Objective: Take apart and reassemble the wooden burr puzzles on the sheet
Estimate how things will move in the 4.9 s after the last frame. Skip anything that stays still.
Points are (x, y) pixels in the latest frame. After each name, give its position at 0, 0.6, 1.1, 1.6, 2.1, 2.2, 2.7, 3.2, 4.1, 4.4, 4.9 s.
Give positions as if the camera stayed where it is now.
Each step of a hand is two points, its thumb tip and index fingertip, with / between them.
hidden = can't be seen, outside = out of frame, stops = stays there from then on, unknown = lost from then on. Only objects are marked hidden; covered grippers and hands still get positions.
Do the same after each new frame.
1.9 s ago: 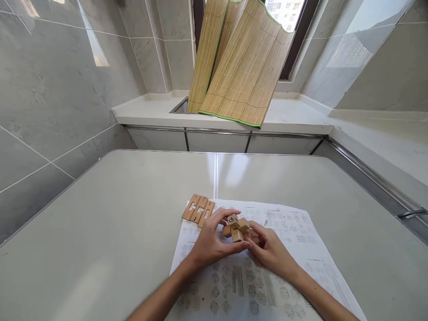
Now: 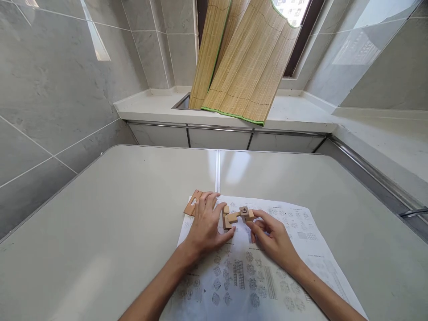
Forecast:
light wooden notched block with marked end: (245, 214) (246, 215) (250, 231) (250, 215) (251, 222) (250, 223) (238, 222) (233, 216) (228, 211) stops
light wooden notched block: (233, 218) (233, 216) (236, 218) (238, 220) (235, 224) (233, 224) (229, 229) (226, 223) (220, 217) stops
light wooden notched block: (226, 219) (225, 223) (224, 223) (225, 215) hidden hidden hidden hidden (213, 213) stops
left hand: (233, 228)/(230, 208) (235, 220)/(237, 216) (238, 222)/(241, 221) (237, 223)/(233, 224) (237, 229)/(234, 224) (236, 229)/(234, 223) (241, 235)/(242, 214) (232, 229)/(241, 217) (249, 252)/(254, 252) (246, 252)/(243, 258) (246, 247)/(243, 256)
right hand: (249, 222)/(244, 216) (248, 221)/(242, 215) (251, 244)/(244, 244) (252, 221)/(256, 228) (253, 228)/(263, 234) (253, 229)/(262, 235) (242, 230)/(244, 230) (245, 227)/(241, 222) (254, 242)/(242, 241) (251, 252)/(235, 244) (248, 248)/(235, 241)

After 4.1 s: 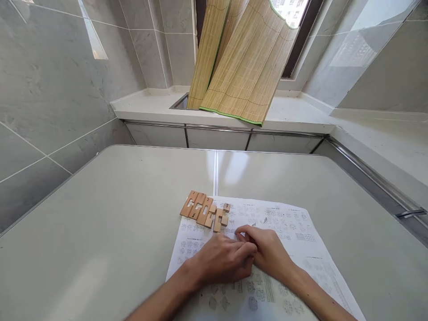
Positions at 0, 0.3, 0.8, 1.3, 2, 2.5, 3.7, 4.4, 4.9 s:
left hand: (247, 255)/(251, 255) (243, 255)/(240, 260) stops
right hand: (251, 244)/(240, 243) (248, 254)/(233, 246) stops

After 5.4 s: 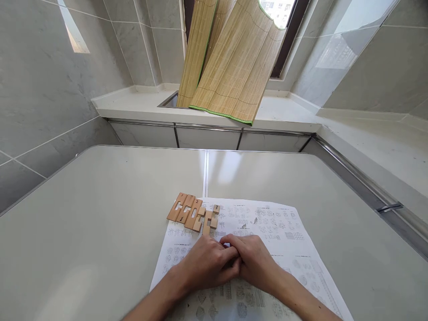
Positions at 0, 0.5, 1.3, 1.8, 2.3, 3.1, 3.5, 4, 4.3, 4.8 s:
flat brown notched wooden slat: (176, 207) (176, 207) (181, 199) (170, 212) (166, 238) (196, 254) (227, 249) (231, 243) (233, 240) (233, 236)
flat brown notched wooden slat: (185, 209) (185, 209) (188, 203) (176, 218) (172, 245) (202, 268) (233, 267) (234, 254) (235, 247) (235, 245)
flat brown wooden slat with closed slot: (193, 214) (193, 214) (195, 212) (183, 231) (179, 260) (206, 290) (239, 284) (239, 268) (238, 260) (240, 259)
left hand: (233, 257)/(230, 266) (219, 230)/(211, 245) (195, 210)/(181, 215) (180, 225)/(166, 234) (176, 262)/(165, 238) (201, 299)/(198, 259) (235, 298)/(235, 255) (252, 271)/(251, 232) (247, 265)/(241, 229) (241, 266)/(241, 231)
right hand: (237, 257)/(222, 250) (230, 247)/(224, 250) (229, 247)/(222, 248) (229, 247)/(222, 248) (228, 246)/(222, 249) (227, 246)/(221, 247) (235, 232)/(231, 234) (239, 231)/(234, 231) (237, 232)/(231, 232) (236, 227)/(234, 229)

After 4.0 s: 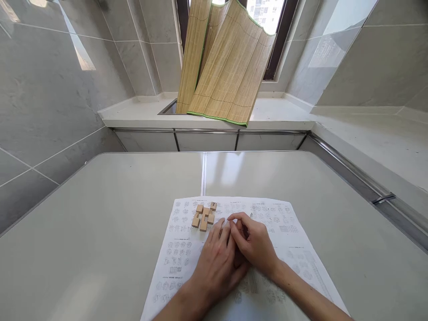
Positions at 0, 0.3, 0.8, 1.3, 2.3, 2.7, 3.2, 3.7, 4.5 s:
flat brown notched wooden slat: (226, 236) (228, 233) (226, 228) (224, 229) stops
flat brown notched wooden slat: (230, 246) (230, 240) (230, 237) (228, 242) (235, 244) (234, 244) (233, 242) (233, 243) (223, 220)
flat brown wooden slat with closed slot: (233, 258) (233, 251) (234, 250) (240, 264) (242, 265) (242, 264) (243, 265) (242, 263) (237, 203)
left hand: (246, 261)/(244, 225) (241, 255)/(235, 222) (235, 256)/(234, 224) (228, 245)/(231, 231) (233, 251)/(230, 250) (232, 249)/(228, 247) (232, 248)/(226, 245) (231, 252)/(227, 246) (216, 226)/(217, 240)
right hand: (232, 224)/(228, 224) (231, 225)/(226, 225) (230, 220)/(229, 223) (230, 219)/(229, 222) (249, 269)/(246, 264) (250, 262)/(248, 256) (251, 267)/(249, 255) (243, 264)/(251, 257) (242, 209)/(244, 216)

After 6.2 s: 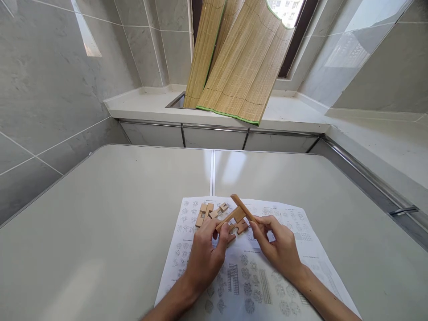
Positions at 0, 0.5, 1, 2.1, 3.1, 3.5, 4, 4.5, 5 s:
right hand: (253, 226)/(250, 223) (253, 224)/(251, 223) (254, 218)/(240, 206) (255, 220)/(243, 206) (256, 219)/(242, 207) (256, 221)/(243, 205) (258, 220)/(241, 206) (255, 219)/(242, 208) (253, 217)/(243, 211)

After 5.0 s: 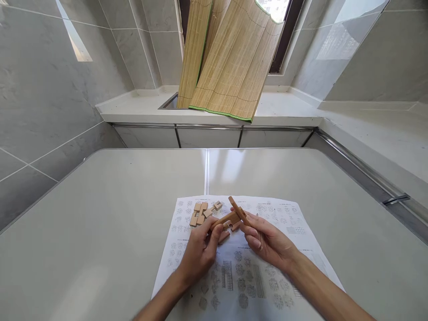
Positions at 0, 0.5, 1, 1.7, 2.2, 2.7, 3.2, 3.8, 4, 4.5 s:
flat brown notched wooden slat: (228, 219) (229, 218) (229, 218) (229, 218) (228, 221) (233, 225) (234, 226) (219, 212) (209, 207) (219, 214)
flat brown wooden slat with closed slot: (238, 210) (238, 212) (237, 213) (230, 221) (228, 219) (235, 224) (237, 225) (221, 215) (211, 208) (220, 216)
left hand: (225, 225)/(226, 237) (222, 223)/(230, 219) (223, 223)/(229, 221) (229, 227)/(230, 233) (234, 229)/(233, 235) (238, 234)/(238, 240) (238, 236)/(238, 242) (219, 219)/(222, 232) (209, 213)/(213, 223) (218, 219)/(222, 225)
right hand: (244, 215)/(234, 209) (242, 215)/(232, 212) (242, 217)/(234, 219) (236, 229)/(239, 201) (238, 230)/(230, 210) (239, 229)/(235, 204) (238, 227)/(234, 213) (235, 230)/(233, 210) (237, 228)/(231, 218) (237, 227)/(231, 218)

